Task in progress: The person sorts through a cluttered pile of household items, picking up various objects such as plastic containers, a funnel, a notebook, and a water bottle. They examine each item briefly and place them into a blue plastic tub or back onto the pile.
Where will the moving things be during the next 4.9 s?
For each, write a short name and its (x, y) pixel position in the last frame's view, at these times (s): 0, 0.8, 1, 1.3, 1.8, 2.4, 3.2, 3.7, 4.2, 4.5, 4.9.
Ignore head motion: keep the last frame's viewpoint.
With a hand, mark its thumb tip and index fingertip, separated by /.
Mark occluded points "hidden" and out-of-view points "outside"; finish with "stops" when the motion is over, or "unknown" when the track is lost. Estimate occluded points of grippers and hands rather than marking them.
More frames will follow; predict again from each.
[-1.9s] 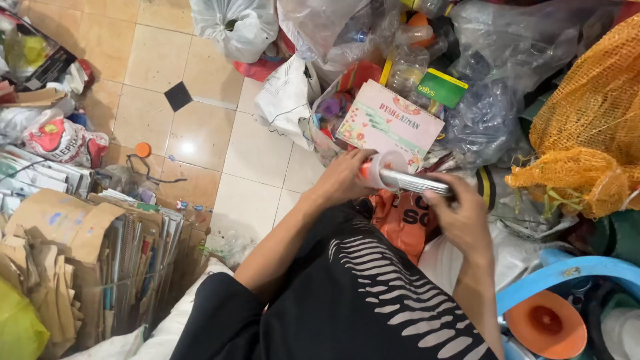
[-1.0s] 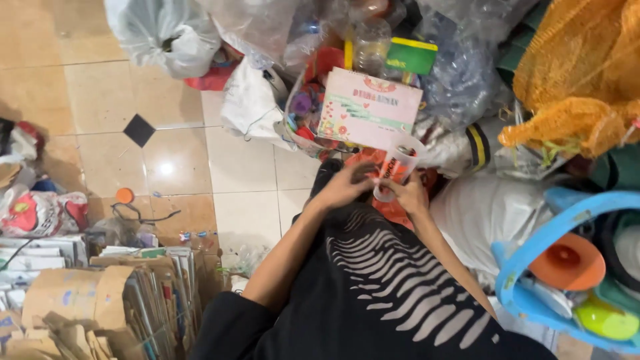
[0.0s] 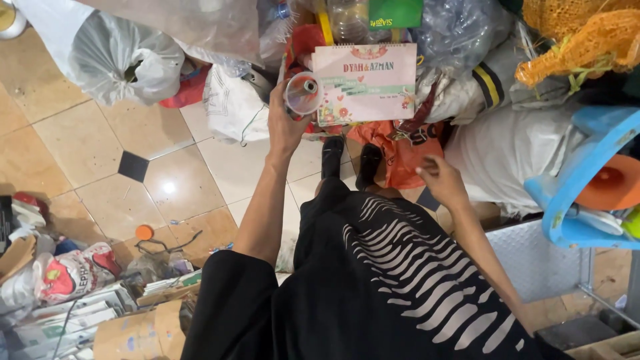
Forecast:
translucent plastic cup with orange print: (302, 95) (287, 94) (293, 111) (293, 111) (293, 111) (293, 111) (293, 111) hidden hidden hidden hidden
orange funnel-shaped plastic piece: (610, 181) (610, 181) (610, 181) (610, 181) (586, 192) (632, 227) (382, 157) (301, 117) (301, 104) (293, 117) (293, 117)
left hand: (313, 114)/(287, 80) (305, 118)/(302, 117) (345, 139)/(343, 138) (424, 159)/(418, 150) outside outside (419, 188)/(388, 178) (299, 122)/(280, 131) (315, 121)/(308, 117) (362, 143)/(355, 137) (526, 190)/(527, 180)
right hand: (415, 171)/(423, 157) (444, 211)/(451, 204) (509, 210)/(524, 203) (612, 218)/outside outside outside (531, 235)/(516, 219) (481, 198)/(475, 187) (471, 198)/(469, 188) (492, 194)/(493, 180) (623, 233)/(629, 225)

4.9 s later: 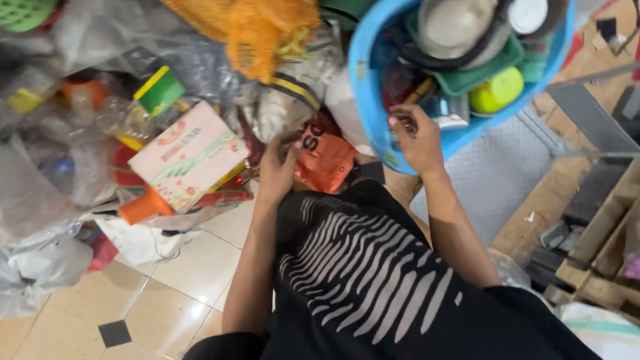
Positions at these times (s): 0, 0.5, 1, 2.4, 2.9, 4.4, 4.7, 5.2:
orange funnel-shaped plastic piece: (146, 205) (146, 205) (146, 205) (146, 205) (146, 205) (146, 205) (192, 194) (195, 205)
shiny round chrome object: (402, 120) (402, 120) (396, 131) (455, 133) (441, 134) hidden hidden hidden
left hand: (295, 145)/(295, 135) (443, 130)/(433, 103) (424, 138)/(417, 104) (497, 111)/(486, 111) (450, 170)/(423, 161) (195, 321)/(197, 309) (189, 318)/(193, 308) (192, 322)/(197, 312)
right hand: (391, 121)/(392, 110) (472, 129)/(475, 100) (480, 125)/(476, 103) (492, 152)/(494, 102) (468, 152)/(460, 128) (193, 209)/(175, 190) (189, 206)/(166, 188) (186, 219)/(172, 205)

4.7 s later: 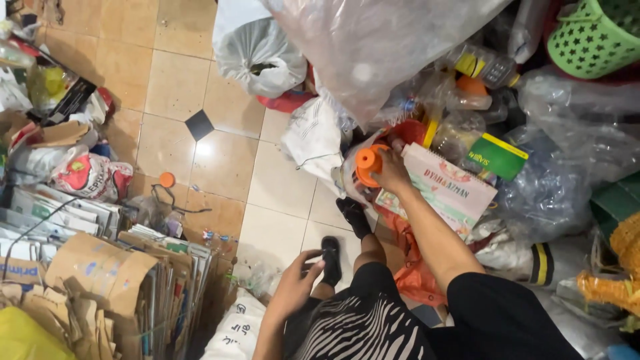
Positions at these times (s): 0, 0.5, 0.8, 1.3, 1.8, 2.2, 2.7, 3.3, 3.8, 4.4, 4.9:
translucent plastic cup with orange print: hidden hidden hidden (362, 269) (362, 269) (362, 269) (362, 269) (362, 269) (362, 269) (380, 133) (377, 138)
orange funnel-shaped plastic piece: (372, 164) (370, 176) (384, 186) (350, 263) (352, 337) outside outside outside outside stops
left hand: (322, 263)/(321, 251) (314, 263)/(313, 253) (307, 271)/(308, 258) (307, 300)/(310, 271) (323, 357)/(343, 336) outside outside outside (286, 299)/(296, 286) (254, 237)/(262, 233) (262, 217)/(269, 213)
right hand: (372, 175)/(382, 148) (362, 179)/(370, 161) (376, 192)/(403, 172) (366, 283)/(378, 247) outside/(368, 339) outside outside outside (397, 295)/(412, 265) (386, 159)/(392, 144) (383, 133)/(393, 125)

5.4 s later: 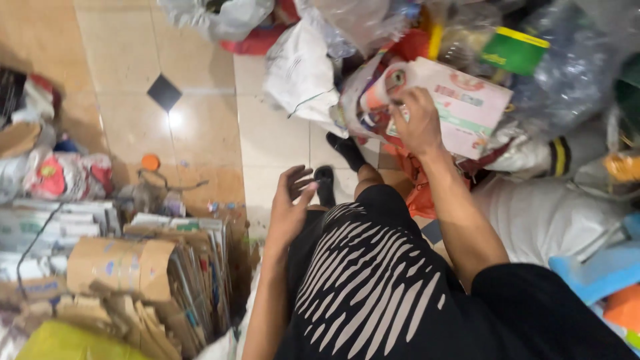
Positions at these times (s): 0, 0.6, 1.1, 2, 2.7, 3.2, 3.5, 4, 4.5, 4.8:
translucent plastic cup with orange print: (384, 89) (395, 230) (472, 280) outside outside stops
silver metal cylinder: (396, 78) (397, 256) (531, 332) outside outside hidden hidden hidden hidden hidden
purple plastic cap: (363, 100) (363, 100) (363, 100) (363, 100) (363, 100) (363, 100) (363, 100) (363, 100) (338, 132) (319, 157)
left hand: (314, 184)/(303, 166) (412, 248)/(404, 217) (480, 315)/(523, 309) outside (576, 323)/(562, 299) (491, 293)/(484, 274) (437, 242)/(435, 230) (332, 159)/(333, 156) (300, 152)/(303, 152) (308, 132)/(312, 125)
right hand: (394, 108)/(396, 99) (451, 296)/(467, 285) (490, 328)/(508, 310) outside outside (639, 341)/outside (494, 290)/(496, 280) (387, 125)/(386, 114) (364, 104)/(361, 102) (338, 152)/(333, 145)

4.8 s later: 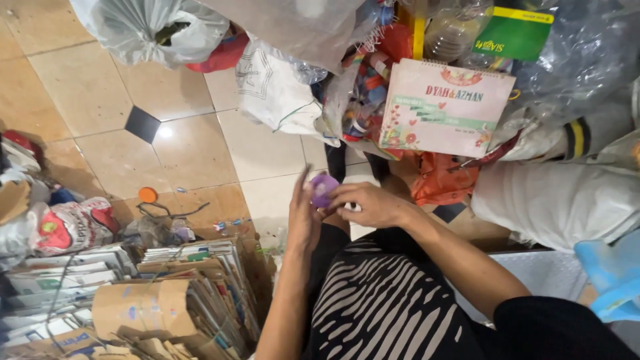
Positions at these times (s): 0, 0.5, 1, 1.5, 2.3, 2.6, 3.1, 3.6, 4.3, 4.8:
purple plastic cap: (323, 190) (288, 239) (285, 234) (363, 199) (507, 257) (586, 289) outside outside (617, 305) (617, 305)
clear pink spray bottle with gold top: (380, 63) (358, 75) (337, 87) (406, 180) outside outside outside outside outside outside
left hand: (307, 184)/(307, 169) (276, 220)/(280, 218) (264, 235)/(264, 224) (370, 221)/(366, 188) (598, 307)/(595, 288) outside outside outside/(639, 256) (472, 270)/(470, 260) (331, 253)/(334, 278)
right hand: (346, 196)/(337, 189) (360, 67)/(361, 61) (343, 93)/(337, 71) (424, 189)/(423, 160) outside outside outside outside (609, 275)/outside (440, 247)/(425, 207)

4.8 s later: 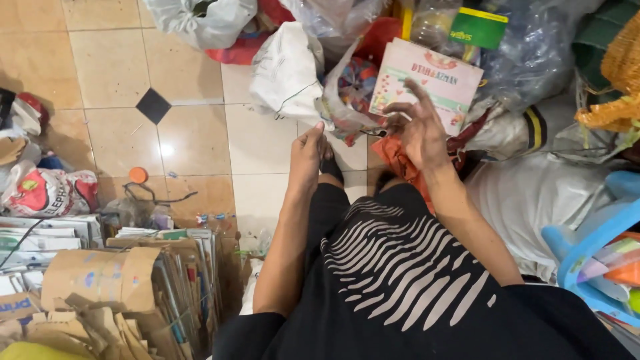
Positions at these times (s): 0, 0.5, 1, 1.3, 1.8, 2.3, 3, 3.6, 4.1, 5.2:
light blue round lid: hidden hidden hidden hidden hidden hidden (403, 72) (401, 70) (433, 143) outside
left hand: (319, 125)/(318, 151) (274, 112)/(273, 140) (259, 101)/(261, 125) (261, 107)/(263, 127) (262, 95)/(266, 118) (263, 103)/(269, 124) (415, 77)/(412, 31) (413, 83)/(423, 63) (440, 158)/(448, 144) outside
right hand: (408, 112)/(400, 89) (337, 100)/(337, 98) (312, 67)/(315, 55) (308, 64)/(311, 54) (296, 56)/(297, 49) (295, 61)/(295, 55) (428, 71)/(414, 57) (442, 111)/(436, 114) (465, 213)/(444, 219) outside

